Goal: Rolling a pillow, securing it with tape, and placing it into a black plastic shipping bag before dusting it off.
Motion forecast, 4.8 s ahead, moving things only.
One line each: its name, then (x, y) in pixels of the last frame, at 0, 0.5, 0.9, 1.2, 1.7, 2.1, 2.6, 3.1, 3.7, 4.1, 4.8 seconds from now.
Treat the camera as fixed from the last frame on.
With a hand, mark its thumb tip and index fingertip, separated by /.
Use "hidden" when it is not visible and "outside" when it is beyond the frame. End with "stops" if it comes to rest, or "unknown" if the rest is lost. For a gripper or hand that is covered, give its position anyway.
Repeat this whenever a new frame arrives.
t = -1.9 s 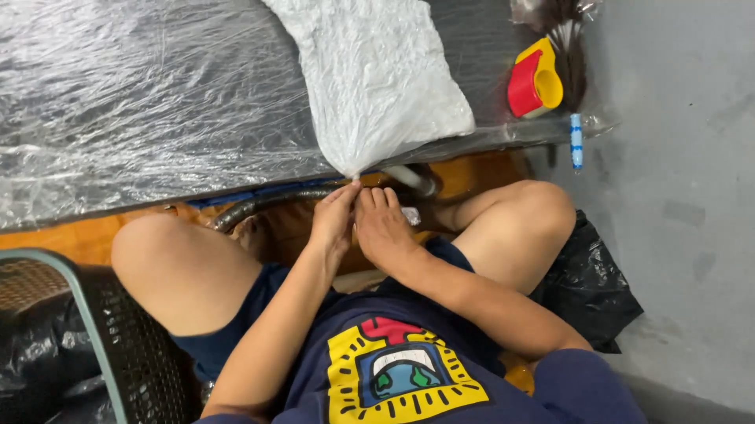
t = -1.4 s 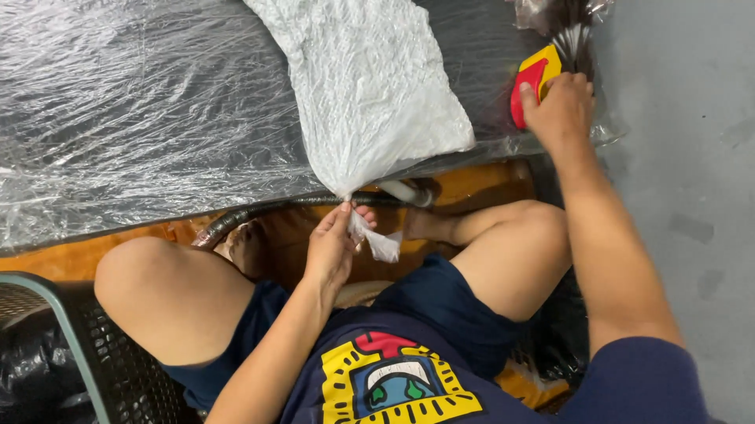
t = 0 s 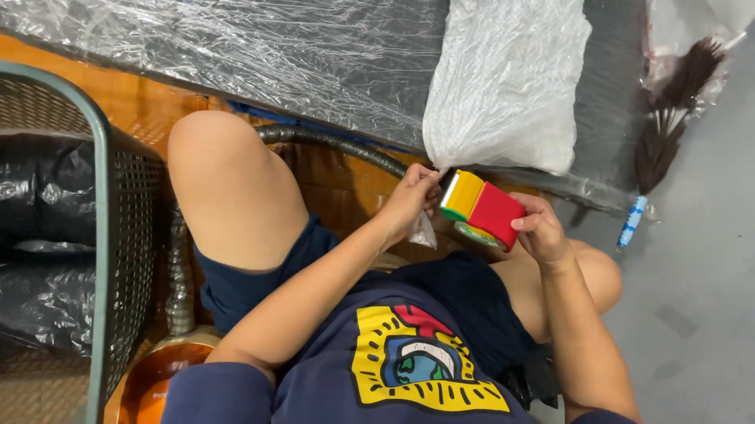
red and yellow tape dispenser: (484, 211) (475, 198) (474, 196) (476, 196) (490, 208) (510, 224) (504, 230) (484, 224) (450, 243) (644, 164) (654, 135)
left hand: (438, 175)/(438, 178) (438, 170)/(438, 180) (433, 171)/(437, 179) (438, 170)/(440, 178) (436, 166)/(439, 173) (423, 159)/(427, 167) (420, 155)/(426, 164) (424, 161)/(423, 171) (434, 159)/(429, 166) (421, 163)/(423, 176) (418, 162)/(419, 166)
right hand: (515, 227)/(501, 212) (499, 207)/(496, 204) (497, 207)/(495, 205) (498, 212)/(496, 209) (507, 221)/(512, 224) (525, 230)/(529, 238) (515, 244)/(522, 244) (492, 234)/(500, 241) (458, 246)/(468, 250) (648, 181)/(654, 190) (618, 154)/(624, 152)

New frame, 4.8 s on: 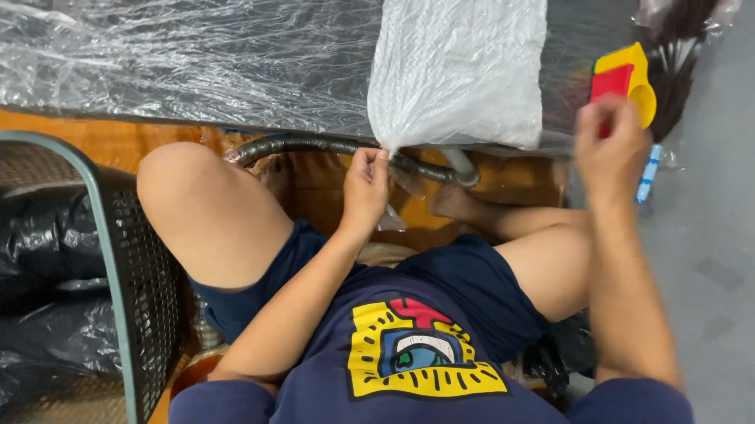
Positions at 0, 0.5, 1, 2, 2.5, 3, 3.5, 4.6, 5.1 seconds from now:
left hand: (383, 156)/(388, 160) (394, 154)/(383, 172) (399, 165)/(387, 176) (376, 156)/(394, 155) (382, 162)/(393, 156) (382, 163)/(397, 163) (401, 177)/(417, 175) (414, 177)/(414, 180) (407, 173)/(411, 175)
right hand: (592, 113)/(599, 109) (431, 176)/(425, 176) (423, 175)/(419, 169) (376, 158)/(371, 170) (369, 145)/(348, 124) (391, 164)/(385, 166) (434, 189)/(433, 189) (424, 190)/(425, 188) (427, 185)/(422, 180)

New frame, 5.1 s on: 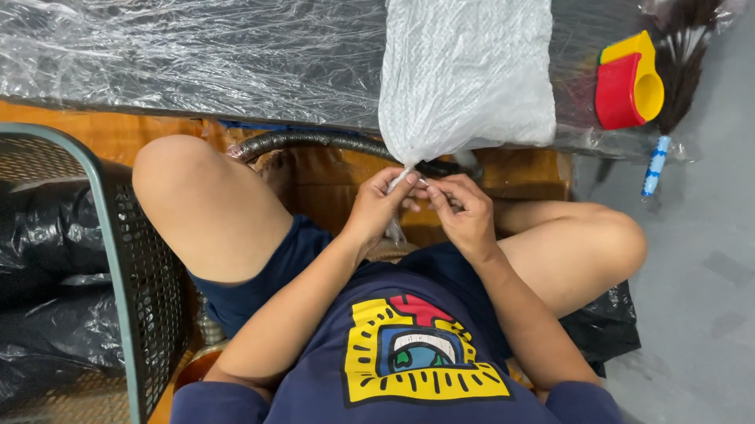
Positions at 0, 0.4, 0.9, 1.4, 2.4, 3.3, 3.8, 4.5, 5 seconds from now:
white pillow compressed in clear plastic: (468, 59) (465, 61) (467, 60) (467, 58) (469, 54) (475, 14) (506, 11) outside outside
left hand: (413, 175)/(417, 176) (415, 176)/(418, 176) (415, 175)/(420, 177) (414, 178)/(421, 177) (412, 177)/(420, 194) (387, 170)/(401, 178) (415, 169)/(410, 159) (487, 79)/(485, 57) (434, 69)/(439, 54)
right hand: (433, 188)/(429, 182) (442, 176)/(435, 172) (431, 180)/(433, 172) (430, 180)/(428, 179) (425, 182)/(423, 174) (392, 168)/(390, 173) (486, 140)/(494, 105) (554, 75)/(545, 62) (525, 86)/(564, 34)

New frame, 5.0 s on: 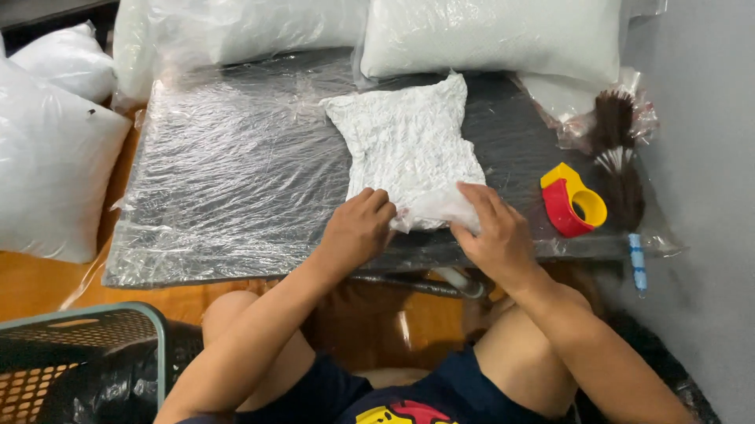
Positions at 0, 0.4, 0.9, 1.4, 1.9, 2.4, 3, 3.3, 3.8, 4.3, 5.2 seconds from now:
white pillow compressed in clear plastic: (407, 155) (409, 168) (399, 165) (402, 165) (404, 168) (405, 164) (404, 160) (398, 160) (396, 161) (403, 155) (409, 191)
left hand: (390, 222)/(388, 215) (397, 214)/(390, 198) (391, 194)/(369, 198) (409, 230)/(389, 210) (408, 220)/(393, 206) (408, 206)/(384, 210) (401, 243)/(397, 175) (393, 226)/(392, 180) (396, 212)/(387, 182) (393, 213)/(369, 149) (375, 201)/(364, 198)
right hand: (454, 220)/(458, 188) (427, 232)/(414, 209) (428, 233)/(406, 210) (428, 229)/(413, 209) (439, 243)/(426, 208) (440, 239)/(420, 193) (438, 224)/(426, 190) (431, 218)/(435, 174) (423, 222)/(422, 161) (430, 199)/(426, 156) (438, 196)/(446, 190)

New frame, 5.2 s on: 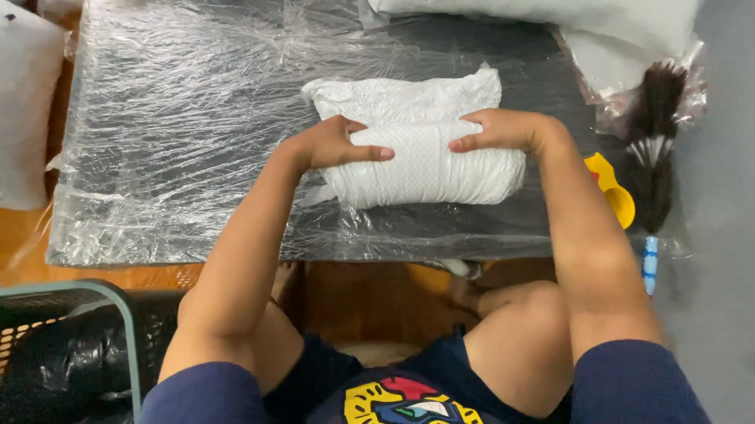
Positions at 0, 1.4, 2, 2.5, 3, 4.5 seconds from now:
white pillow compressed in clear plastic: (419, 144) (423, 126) (421, 122) (422, 128) (424, 148) (431, 148)
left hand: (383, 155)/(368, 149) (434, 81)/(403, 80) (429, 73)/(401, 90) (442, 111)/(395, 81) (433, 206)/(408, 123) (439, 183)/(449, 152)
right hand: (451, 151)/(457, 144) (423, 74)/(436, 80) (424, 78)/(424, 80) (426, 77)/(441, 88) (434, 133)/(449, 120) (463, 191)/(483, 144)

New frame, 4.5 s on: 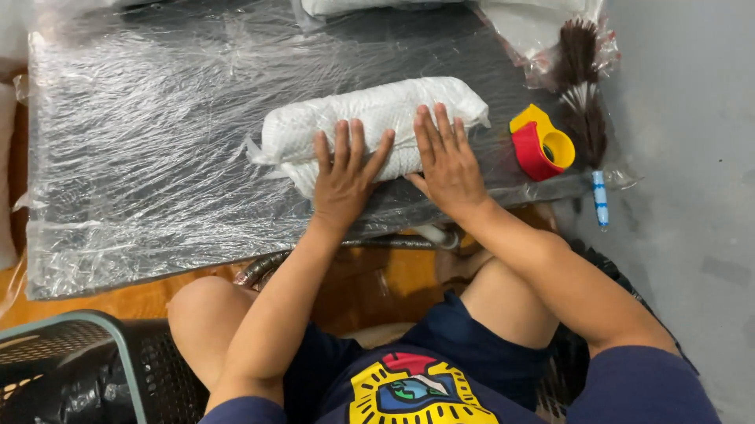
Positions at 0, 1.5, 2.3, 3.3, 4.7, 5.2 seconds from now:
white pillow compressed in clear plastic: (372, 132) (374, 135) (365, 140) (369, 131) (373, 144) (377, 149)
red and yellow tape dispenser: (540, 145) (449, 58) (368, 109) (362, 151) (398, 237) (400, 232)
left hand: (387, 165)/(388, 133) (368, 159)/(393, 135) (369, 159)/(387, 132) (374, 157)/(357, 112) (398, 194)/(366, 139) (390, 186)/(374, 153)
right hand: (410, 169)/(415, 117) (490, 11)/(476, 22) (396, 67)/(395, 84) (397, 151)/(393, 154) (411, 258)/(408, 258) (415, 248)/(410, 248)

